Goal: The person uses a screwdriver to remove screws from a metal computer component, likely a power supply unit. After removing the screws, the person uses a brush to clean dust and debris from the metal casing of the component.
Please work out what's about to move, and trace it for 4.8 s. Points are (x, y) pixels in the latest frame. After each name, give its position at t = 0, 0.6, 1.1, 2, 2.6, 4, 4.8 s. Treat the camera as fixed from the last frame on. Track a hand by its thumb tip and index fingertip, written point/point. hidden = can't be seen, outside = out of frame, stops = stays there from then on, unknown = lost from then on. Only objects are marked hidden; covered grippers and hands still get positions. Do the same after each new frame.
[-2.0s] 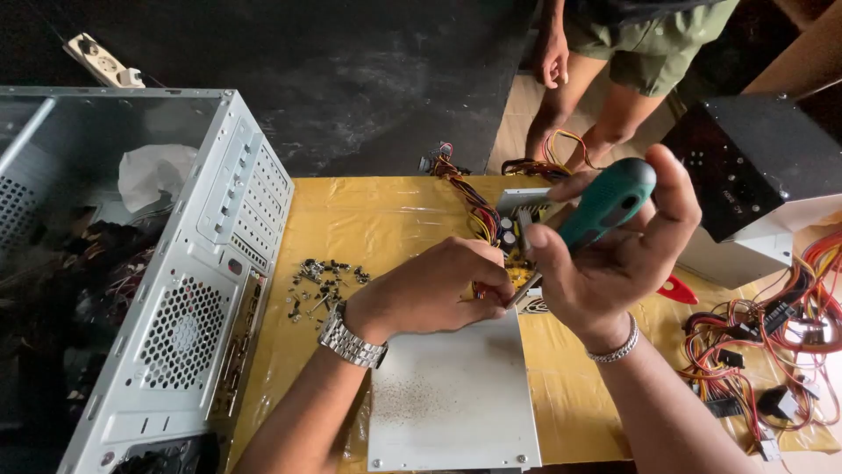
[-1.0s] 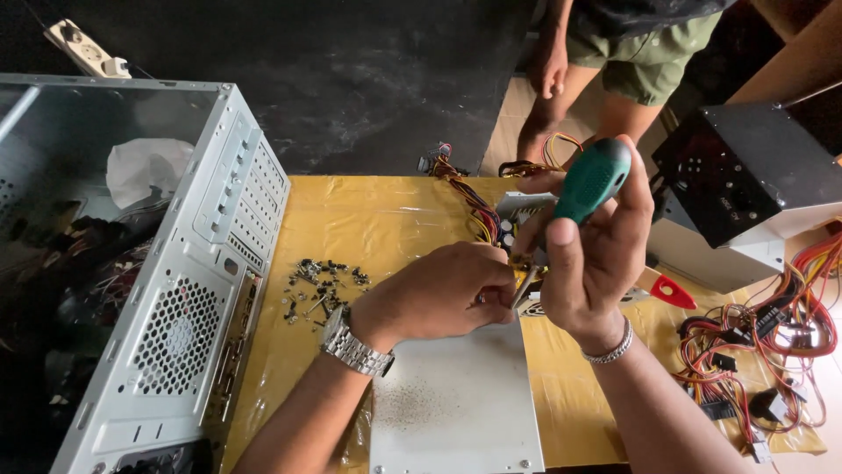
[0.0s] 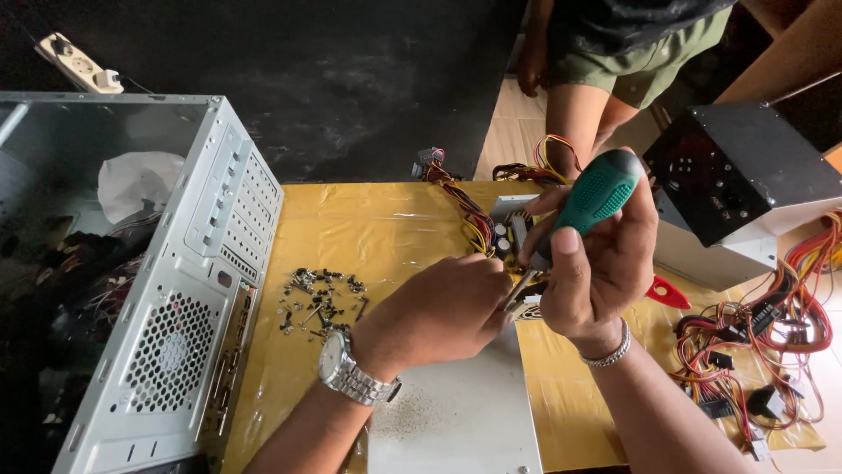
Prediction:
green-handled screwdriver: (579, 221) (577, 213) (543, 228) (515, 247) (411, 234) (387, 242) (401, 229)
left hand: (506, 306)/(490, 309) (343, 258)/(363, 262) (338, 269)/(358, 277) outside/(401, 316) outside/(403, 292) (407, 317)/(412, 303) (412, 311)/(398, 309)
right hand: (571, 232)/(627, 168) (568, 215)/(631, 155) (527, 237)/(610, 186) (495, 256)/(561, 186) (400, 254)/(435, 155) (381, 273)/(367, 171) (394, 260)/(386, 150)

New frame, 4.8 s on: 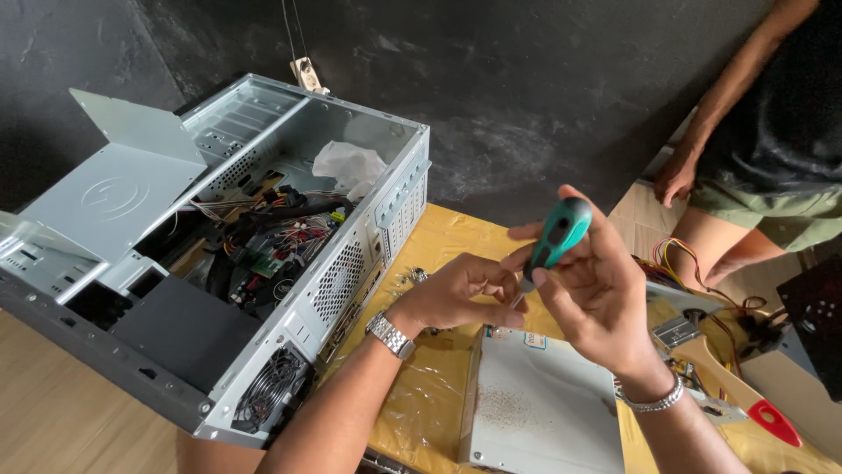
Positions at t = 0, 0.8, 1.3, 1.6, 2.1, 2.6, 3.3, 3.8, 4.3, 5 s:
left hand: (523, 323)/(510, 319) (520, 310)/(519, 305) (522, 316)/(512, 302) (522, 310)/(531, 297) (524, 324)/(524, 320) (532, 319)/(505, 315) (504, 272)/(498, 283) (499, 264)/(494, 294) (507, 267)/(492, 292) (498, 265)/(492, 297)
right hand: (536, 271)/(561, 191) (545, 281)/(558, 193) (520, 287)/(557, 221) (541, 278)/(553, 203) (529, 292)/(548, 224) (535, 280)/(542, 246) (538, 277)/(561, 201) (539, 267)/(575, 199) (545, 264)/(585, 201) (548, 264)/(597, 208)

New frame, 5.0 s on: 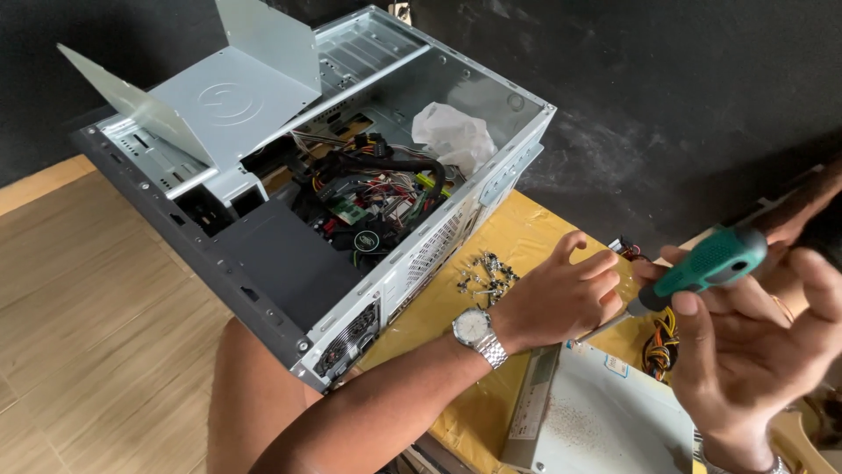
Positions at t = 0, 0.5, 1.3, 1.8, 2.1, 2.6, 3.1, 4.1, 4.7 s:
green-handled screwdriver: (678, 280) (692, 282) (695, 287) (706, 281) (710, 286) (719, 301) (725, 307) (769, 327) (782, 329)
small silver screw: (575, 344) (575, 344) (575, 344) (575, 344) (575, 344) (577, 341) (580, 341) (590, 332) hidden
left hand: (598, 279)/(584, 310) (606, 283)/(594, 305) (598, 275)/(590, 305) (580, 290)/(586, 317) (591, 328)/(591, 329) (583, 348)/(585, 345) (585, 351)/(586, 345) (597, 334)/(591, 334) (533, 298)/(518, 306)
right hand: (683, 300)/(798, 258) (691, 296)/(778, 233) (675, 295)/(790, 236) (712, 289)/(808, 224) (711, 290)/(817, 225) (695, 307)/(798, 242) (727, 317)/(834, 238) (712, 322)/outside (721, 324)/outside

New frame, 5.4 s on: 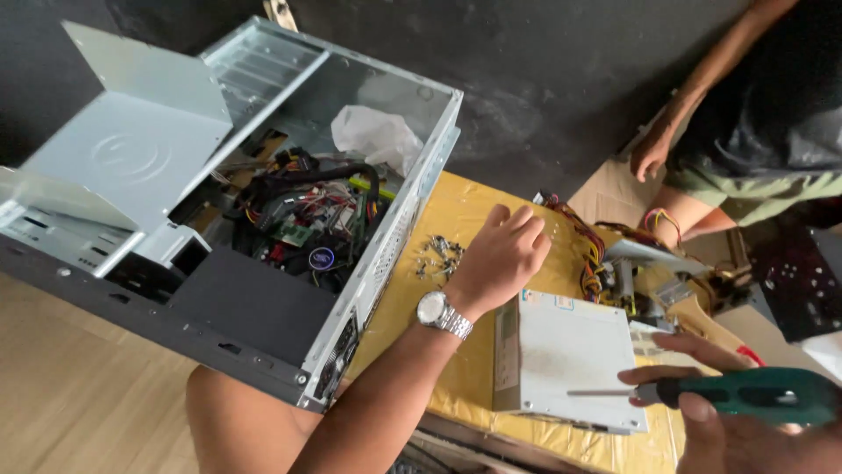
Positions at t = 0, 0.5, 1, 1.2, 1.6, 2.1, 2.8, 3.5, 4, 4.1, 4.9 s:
green-handled screwdriver: (710, 392) (708, 430) (638, 404) (636, 402) (625, 402) (634, 404) (630, 397) (648, 405) (666, 403) (658, 410) (660, 394)
left hand: (538, 239)/(528, 251) (566, 260)/(553, 263) (562, 261)/(553, 263) (558, 256)/(551, 263) (559, 257)/(551, 262) (577, 377)/(599, 384) (585, 454)/(620, 392) (597, 431)/(597, 420) (600, 422)/(598, 410) (589, 427)/(580, 421) (597, 425)/(554, 411)
right hand: (686, 366)/(679, 331) (668, 427)/(653, 384) (626, 405)/(762, 380) (622, 405)/(746, 366) (723, 374)/(596, 377) (661, 408)/(613, 373) (615, 422)/(691, 371) (669, 433)/(691, 372) (689, 434)/(699, 346) (666, 439)/(683, 363) (661, 453)/(687, 363)

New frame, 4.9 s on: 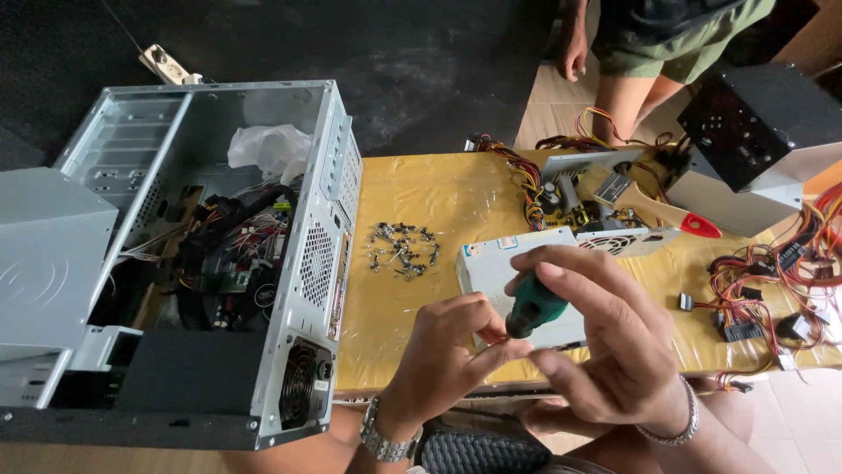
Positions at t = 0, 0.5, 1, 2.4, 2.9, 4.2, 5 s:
green-handled screwdriver: (531, 305) (543, 298) (544, 299) (624, 280) (728, 289) (711, 283) (706, 287)
left hand: (532, 344)/(495, 345) (501, 356)/(506, 350) (499, 356)/(499, 353) (502, 353)/(495, 357) (493, 352)/(485, 355) (490, 346)/(478, 350) (404, 289)/(406, 288)
right hand: (545, 359)/(548, 267) (553, 320)/(553, 238) (553, 312)/(549, 252) (639, 299)/(698, 223) (728, 302)/(821, 243) (696, 288)/(784, 244) (648, 275)/(763, 257)

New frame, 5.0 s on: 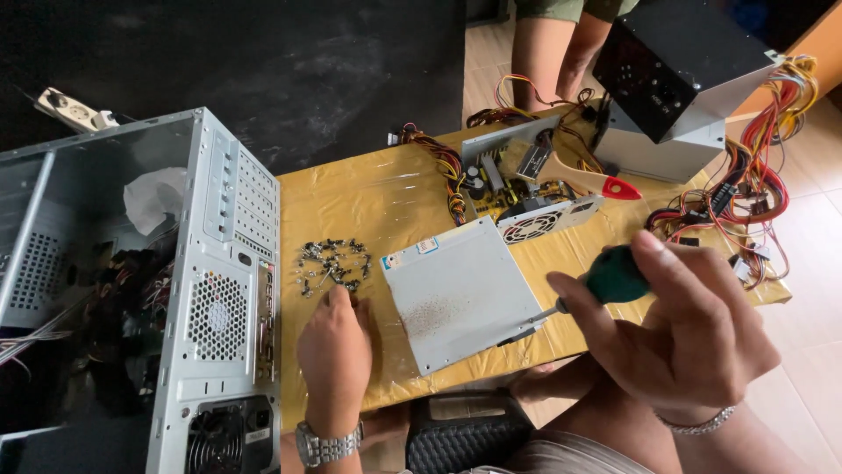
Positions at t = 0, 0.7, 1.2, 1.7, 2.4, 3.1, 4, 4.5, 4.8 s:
green-handled screwdriver: (603, 282) (580, 261) (590, 254) (592, 261) (599, 265) (611, 275) (617, 311) (616, 300) (624, 296)
left hand: (344, 309)/(346, 307) (525, 350)/(499, 313) (525, 339)/(522, 308) (518, 340)/(523, 310) (537, 338)/(539, 306) (542, 332)/(537, 320) (540, 333)/(532, 325) (543, 334)/(538, 322) (540, 335)/(536, 316)
right hand: (549, 274)/(650, 244) (585, 267)/(608, 205) (577, 267)/(606, 185) (640, 268)/(588, 221) (645, 268)/(609, 210) (585, 280)/(624, 240) (628, 329)/(591, 281) (623, 316)/(600, 259) (636, 321)/(599, 258)

